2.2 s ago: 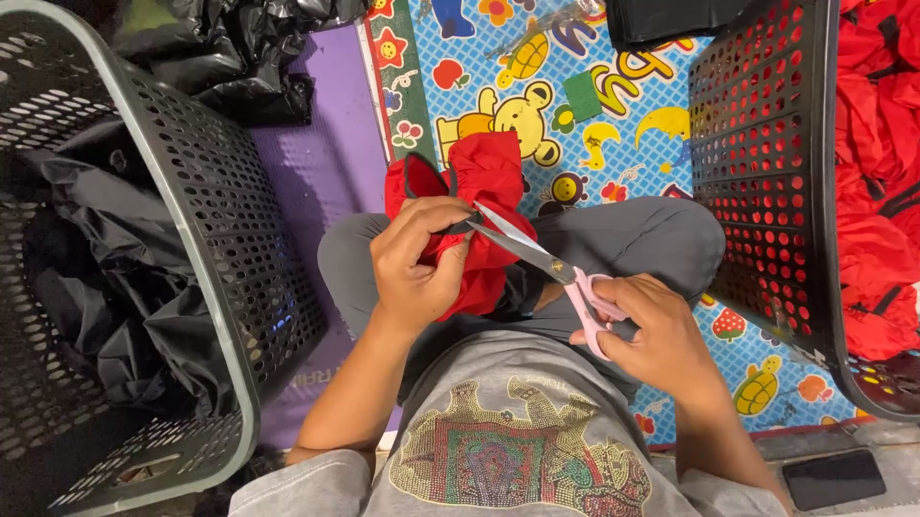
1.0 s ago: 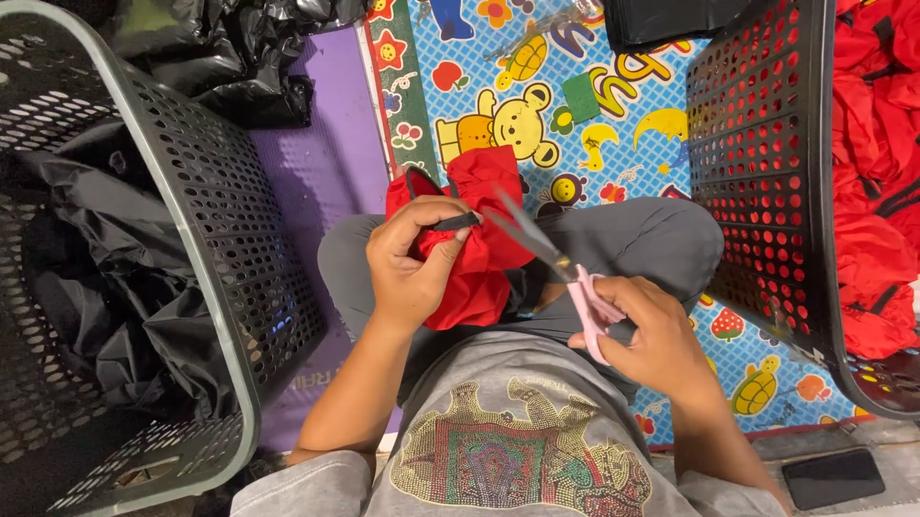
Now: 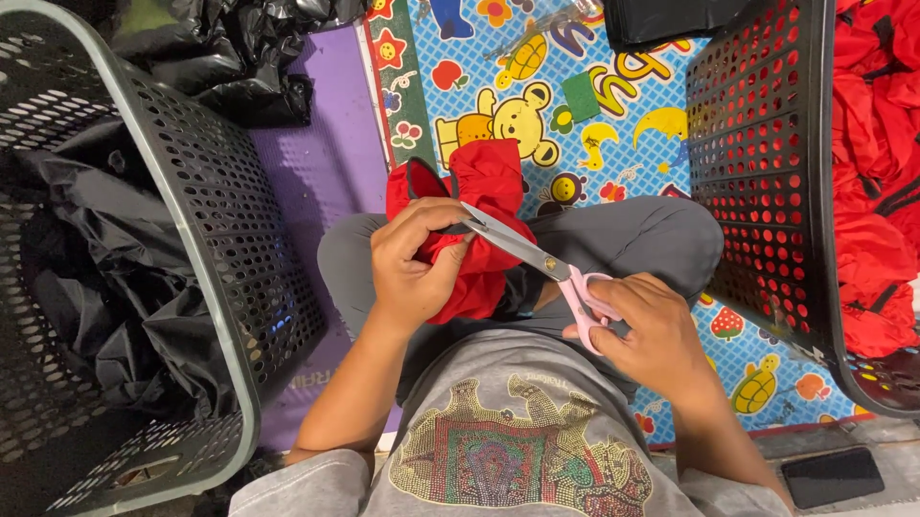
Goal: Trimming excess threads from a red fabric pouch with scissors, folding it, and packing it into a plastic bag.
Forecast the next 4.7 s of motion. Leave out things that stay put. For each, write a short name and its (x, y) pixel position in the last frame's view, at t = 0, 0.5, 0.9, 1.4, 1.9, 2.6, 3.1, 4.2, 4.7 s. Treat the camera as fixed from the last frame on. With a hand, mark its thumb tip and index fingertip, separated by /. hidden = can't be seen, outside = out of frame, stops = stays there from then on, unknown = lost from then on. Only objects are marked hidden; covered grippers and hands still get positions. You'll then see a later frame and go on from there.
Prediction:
red fabric pouch with black trim: (469, 227) (467, 231) (469, 243) (487, 283) (482, 266) (488, 210) (490, 212) (490, 251) (487, 257)
pink-handled scissors: (555, 267) (554, 266) (587, 255) (569, 267) (580, 251) (593, 204) (508, 233) (602, 169) (549, 256)
left hand: (471, 227)/(468, 227) (469, 229)/(470, 235) (467, 232)/(468, 230) (456, 224)/(465, 217) (444, 220)/(457, 209) (502, 243)/(484, 235) (508, 241)/(486, 261) (489, 239)/(478, 234) (472, 233)/(463, 231)
right hand: (585, 322)/(582, 293) (591, 327)/(585, 297) (582, 330)/(595, 291) (572, 332)/(585, 299) (588, 318)/(599, 290) (521, 247)/(549, 232) (517, 229)/(528, 232) (542, 225)/(569, 208) (575, 324)/(580, 284)

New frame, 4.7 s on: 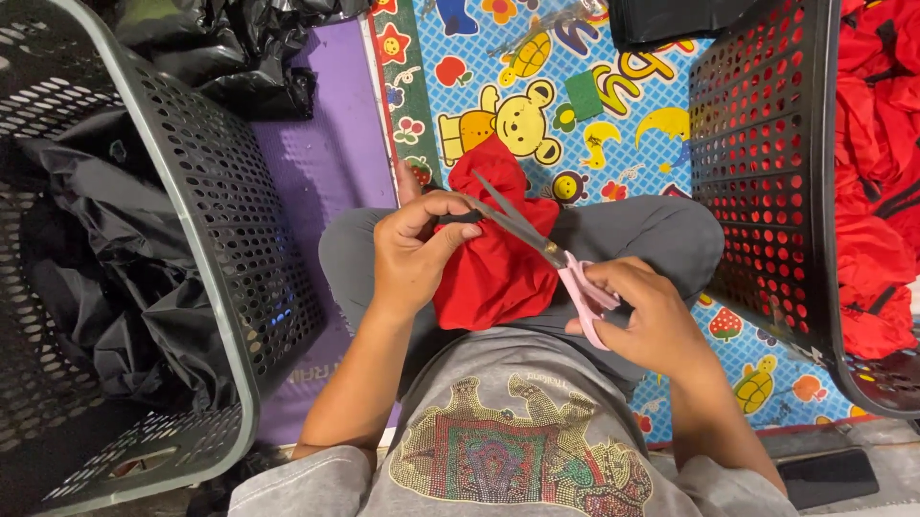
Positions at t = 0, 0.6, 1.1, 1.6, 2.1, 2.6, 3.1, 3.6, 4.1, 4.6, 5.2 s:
red fabric pouch with black trim: (493, 251) (491, 257) (492, 262) (493, 265) (486, 280) (484, 284) (484, 296) (484, 299) (482, 281) stops
pink-handled scissors: (553, 253) (559, 261) (565, 258) (567, 262) (560, 264) (573, 253) (563, 264) (574, 258) (590, 265) (582, 267) (597, 256)
left hand: (478, 227)/(470, 224) (482, 234)/(473, 225) (477, 235)/(473, 225) (477, 233)/(474, 225) (474, 235)/(472, 225) (473, 234)/(472, 228) (465, 232)/(477, 232) (465, 238)/(473, 232) (471, 253)/(465, 235) stops
right hand: (579, 321)/(585, 281) (608, 318)/(596, 279) (615, 310)/(602, 275) (614, 314)/(603, 279) (614, 310)/(599, 281) (611, 302)/(601, 273) (606, 314)/(594, 281) (612, 306)/(601, 276) (645, 330)/(623, 291) (640, 328)/(620, 299) (655, 311)/(636, 280)

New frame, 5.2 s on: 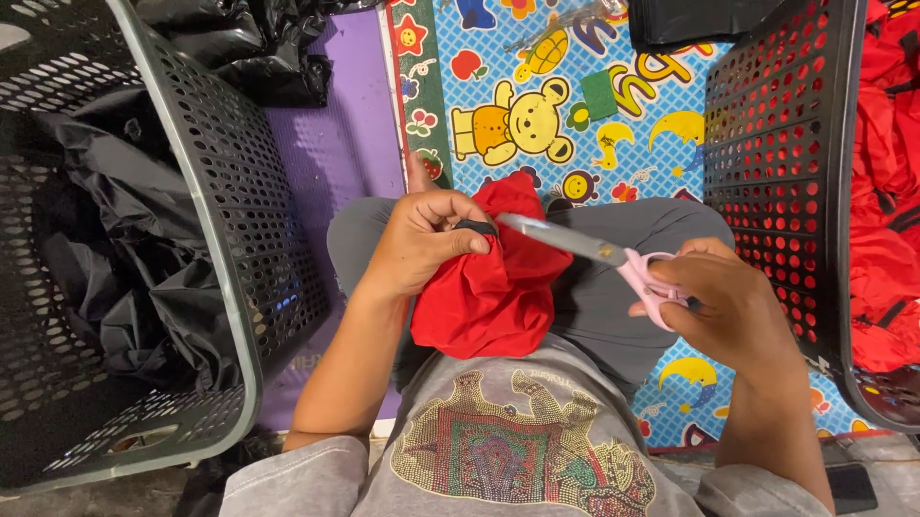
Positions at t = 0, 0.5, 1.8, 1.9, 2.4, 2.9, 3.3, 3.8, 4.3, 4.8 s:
red fabric pouch with black trim: (489, 276) (513, 240) (508, 215) (510, 218) (511, 220) (513, 222) (512, 231) (506, 229) (489, 221) (519, 232)
pink-handled scissors: (609, 254) (624, 215) (586, 223) (585, 225) (586, 227) (592, 233) (596, 238) (639, 135) (602, 116) (598, 118)
left hand: (484, 246)/(483, 230) (475, 226)/(473, 211) (487, 218)/(476, 203) (481, 217)/(478, 200) (474, 221)/(478, 200) (472, 229)/(481, 200) (480, 231)/(474, 205) (476, 227)/(462, 207) (452, 245)/(447, 227) (489, 259)/(483, 240)
right hand: (666, 313)/(649, 280) (638, 296)/(647, 248) (578, 296)/(600, 262) (579, 298)/(599, 264) (581, 301)/(599, 264) (583, 304)/(602, 268) (585, 309)/(605, 273) (634, 193)/(646, 179) (606, 157)/(615, 148) (590, 134)/(603, 128)

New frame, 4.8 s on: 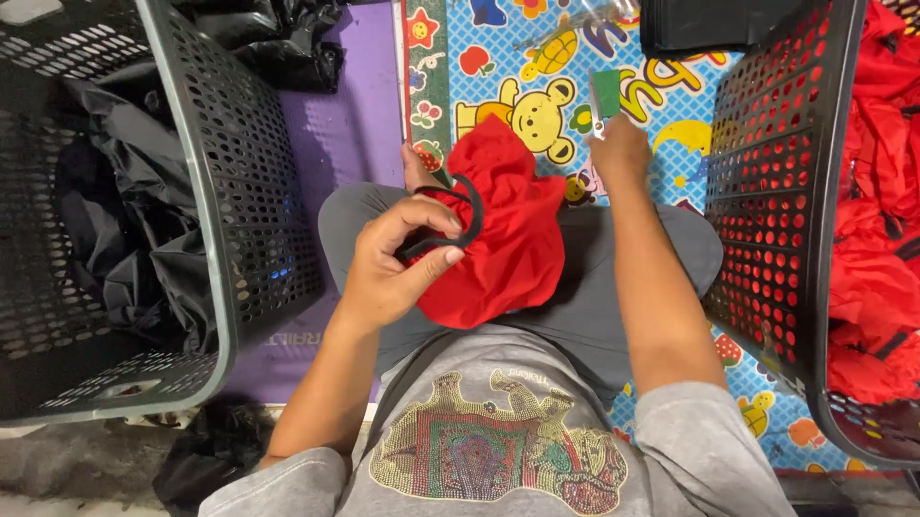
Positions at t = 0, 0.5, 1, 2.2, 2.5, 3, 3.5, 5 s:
red fabric pouch with black trim: (493, 227) (477, 251) (486, 280) (517, 242) (514, 258) (506, 267) (503, 278) (515, 257)
left hand: (463, 251)/(457, 231) (457, 254)/(450, 227) (434, 248)/(451, 232) (404, 246)/(391, 283) (410, 253)/(395, 289) (431, 248)/(436, 244) (353, 233)/(349, 245) (439, 256)/(425, 267)
right hand: (590, 141)/(604, 137) (497, 242)/(495, 241) (546, 230)/(555, 241) (667, 259)/(654, 287) (664, 269)/(651, 299) (598, 270)/(600, 266) (665, 267)/(680, 252) (608, 277)/(609, 284)

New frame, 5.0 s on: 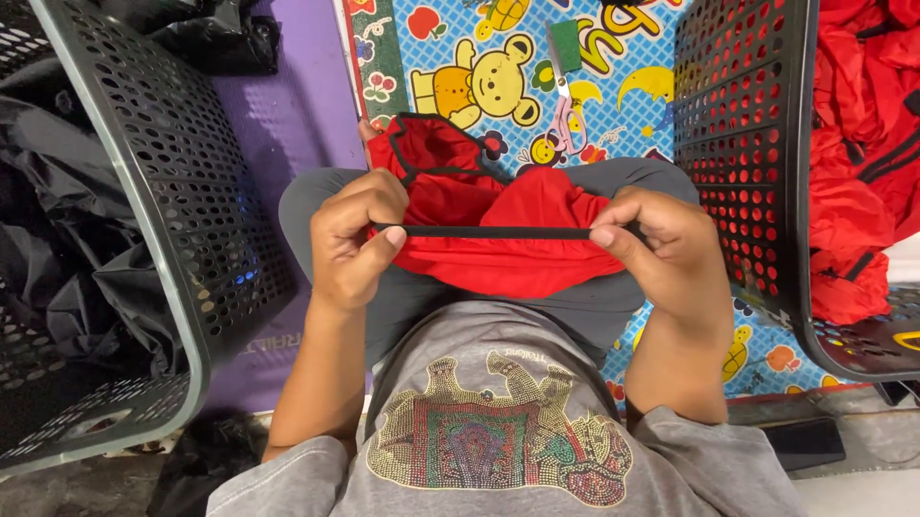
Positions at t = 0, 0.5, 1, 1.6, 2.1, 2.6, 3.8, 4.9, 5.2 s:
red fabric pouch with black trim: (489, 223) (485, 221) (502, 213) (480, 210) (458, 227) (450, 243) (470, 258) (420, 173) (404, 145)
left hand: (409, 230)/(395, 245) (429, 225)/(438, 226) (379, 198)/(400, 217) (447, 280)/(500, 242) (363, 240)/(373, 259) (294, 251)/(296, 272) (420, 292)/(431, 296) unknown
right hand: (587, 231)/(588, 239) (580, 207)/(574, 216) (607, 218)/(594, 236) (505, 248)/(507, 249) (504, 249)/(498, 235) (541, 240)/(537, 238) (528, 166)/(522, 156) (544, 44)/(552, 13) (541, 2)/outside

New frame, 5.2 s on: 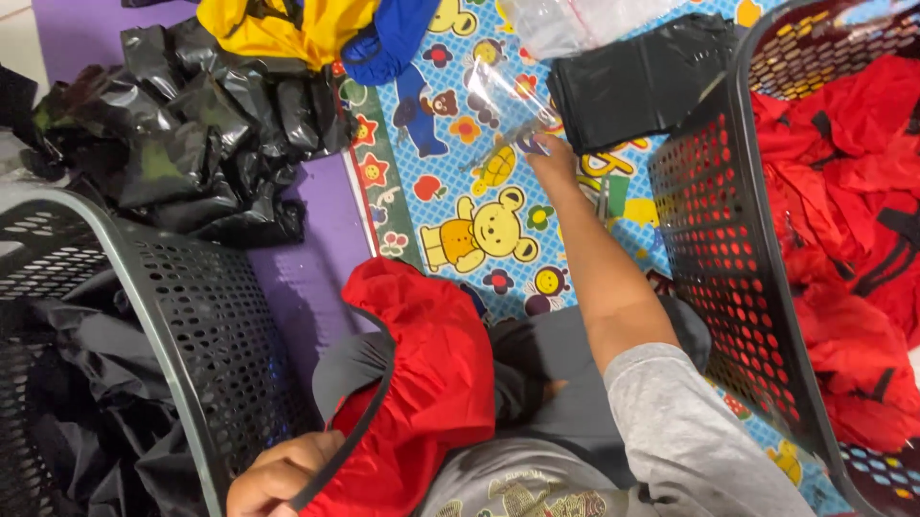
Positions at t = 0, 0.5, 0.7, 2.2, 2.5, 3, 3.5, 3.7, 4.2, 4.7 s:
red fabric pouch with black trim: (414, 381) (421, 345) (423, 349) (428, 411) (380, 417) (356, 398) (329, 380) (327, 333) (339, 318) (345, 322)
clear plastic bag: (510, 103) (559, 20) (600, 41) (606, 104) stops
left hand: (306, 502)/(316, 510) (316, 443)/(323, 458) (324, 449)/(334, 457) (390, 447)/(394, 446) (268, 411)/(269, 431) (85, 396)/(79, 398) (97, 375)/(82, 378) (96, 383)/(87, 381) (100, 386)/(68, 395) (65, 372)/(57, 366)
right hand: (530, 158)/(534, 140) (590, 41)/(605, 12) (655, 28)/(670, 8) (416, 368)/(380, 359) (456, 365)/(450, 349) (551, 335)/(557, 340) (547, 348)/(547, 340) (580, 305)/(596, 287) (667, 269)/(665, 277) (678, 280)/(671, 254)

